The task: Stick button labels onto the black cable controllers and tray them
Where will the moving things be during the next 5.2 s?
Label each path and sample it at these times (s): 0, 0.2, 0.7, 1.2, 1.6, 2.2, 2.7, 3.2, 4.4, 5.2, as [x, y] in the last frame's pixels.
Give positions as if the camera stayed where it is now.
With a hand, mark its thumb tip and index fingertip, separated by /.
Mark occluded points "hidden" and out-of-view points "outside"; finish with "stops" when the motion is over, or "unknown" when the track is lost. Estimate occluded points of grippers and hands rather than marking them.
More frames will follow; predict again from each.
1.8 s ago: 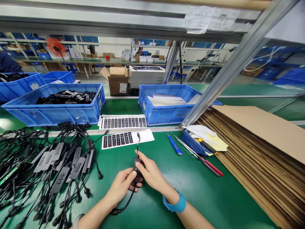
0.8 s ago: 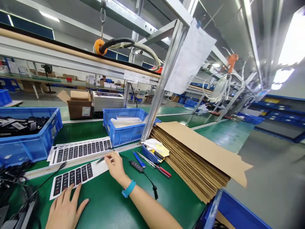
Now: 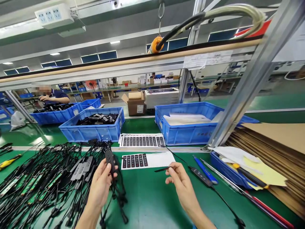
black cable controller: [110, 162] [132, 168] [156, 193] [156, 194] [156, 194] [156, 195] [156, 195] [157, 196] [204, 180] [204, 180]
black button label: [161, 170] [163, 172] [156, 189] [157, 189] [156, 188] [156, 190] [156, 191] [156, 190] hidden hidden
black button label: [145, 160] [145, 160] [145, 160] [145, 160] [145, 160] [145, 160] [145, 160] [145, 160] [145, 160] [159, 167]
left hand: [112, 163]/[112, 158] [137, 174]/[135, 166] [161, 207]/[158, 186] [163, 206]/[159, 187] [162, 201]/[159, 186] [163, 202]/[158, 186] [163, 203]/[159, 187] [163, 198]/[166, 202] [131, 178]/[134, 168] [120, 155]/[115, 151]
right hand: [170, 167]/[169, 169] [173, 168]/[170, 170] [154, 181]/[156, 183] [155, 182]/[156, 182] [156, 183]/[156, 183] [156, 184]/[155, 182] [156, 185]/[160, 175] [155, 180]/[153, 183] [157, 157]/[155, 158] [166, 164]/[166, 167]

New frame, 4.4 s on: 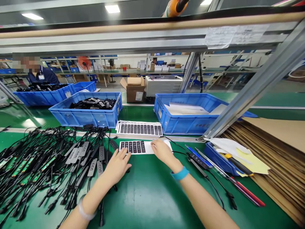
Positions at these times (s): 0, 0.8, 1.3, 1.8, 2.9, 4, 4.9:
black cable controller: hidden hidden [139, 162] [151, 178] stops
black button label: [143, 147] [157, 155] [165, 160] [155, 178] [154, 181] stops
left hand: [127, 163]/[131, 154] [117, 142]/[112, 138] [144, 163]/[143, 160] [162, 194]/[158, 173] [160, 193]/[157, 172] [161, 190]/[159, 173] [163, 191]/[163, 187]
right hand: [154, 145]/[152, 145] [165, 152]/[165, 155] [172, 156]/[171, 156] [154, 168]/[155, 168] [153, 170]/[154, 170] [152, 172]/[153, 171] [148, 180]/[148, 169]

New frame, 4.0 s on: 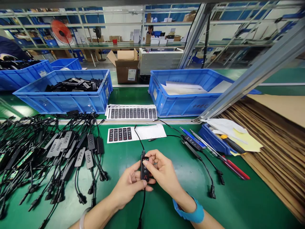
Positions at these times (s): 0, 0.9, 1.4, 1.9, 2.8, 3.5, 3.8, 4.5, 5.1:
black cable controller: [144, 168] [144, 167] [141, 165] [144, 161] [188, 152] stops
black button label: [146, 169] [145, 168] [142, 165] [144, 162] hidden hidden hidden hidden hidden
black button label: [129, 133] [129, 133] [129, 133] [129, 133] [129, 133] [136, 137] [144, 148] [141, 164] [140, 165]
left hand: [153, 181]/[152, 160] [155, 182]/[155, 175] [147, 169]/[148, 171] unknown
right hand: [144, 161]/[145, 159] [139, 169]/[140, 156] [142, 164]/[139, 152] [146, 156]/[142, 145] [161, 137]/[157, 132] [142, 133]/[142, 136] [152, 144]/[152, 147] [141, 154]/[143, 152] [139, 156]/[141, 154]

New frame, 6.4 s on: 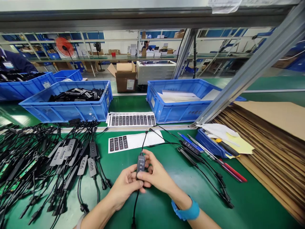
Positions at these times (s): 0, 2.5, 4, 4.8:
black cable controller: [141, 167] [188, 159] stops
black button label: [125, 142] [145, 150] [142, 172] [141, 171]
right hand: [138, 172]/[141, 152] [152, 150]/[153, 147] [140, 162]/[141, 160] [141, 164]/[145, 152]

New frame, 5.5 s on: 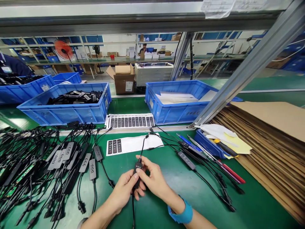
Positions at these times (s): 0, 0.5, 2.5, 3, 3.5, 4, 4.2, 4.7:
black cable controller: [137, 174] hidden [187, 161] stops
black cable controller: hidden hidden [102, 141] [133, 167] [138, 171] stops
black button label: [119, 146] [119, 146] [141, 157] [143, 166] [139, 171] stops
left hand: [142, 172]/[144, 180] [124, 166]/[123, 154] [101, 148]/[107, 144] [141, 179]/[139, 164] [144, 185]/[143, 166] [144, 185]/[144, 166] [144, 185]/[144, 167] [145, 183]/[145, 165]
right hand: [138, 169]/[134, 157] [173, 144]/[177, 134] [146, 155]/[146, 153] [144, 157]/[145, 155] [138, 163]/[139, 161] stops

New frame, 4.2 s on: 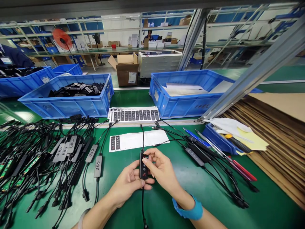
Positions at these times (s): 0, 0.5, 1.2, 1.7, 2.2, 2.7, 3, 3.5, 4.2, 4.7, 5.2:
black cable controller: [143, 167] [143, 166] [143, 165] [140, 170] [167, 162] [192, 155] stops
black cable controller: [98, 166] [98, 166] [98, 166] [98, 166] [98, 166] [98, 166] [98, 166] [116, 151] [142, 165] stops
black button label: [118, 142] [118, 142] [118, 142] [118, 142] [118, 142] [115, 146] [121, 149] [141, 157] [144, 166] stops
left hand: [151, 181]/[150, 162] [152, 178]/[150, 160] [152, 181]/[152, 171] [146, 167]/[149, 172] [133, 167]/[133, 151] [139, 172]/[136, 152] [120, 160]/[119, 150] [123, 151]/[121, 150] [148, 181]/[144, 162] [147, 178]/[144, 161] [149, 177]/[144, 162]
right hand: [143, 159]/[143, 156] [143, 160]/[143, 156] [137, 171]/[139, 152] [141, 163]/[137, 151] [174, 139]/[176, 130] [115, 141]/[113, 141] [130, 141]/[129, 145] [148, 150]/[148, 150] [141, 156]/[142, 154] stops

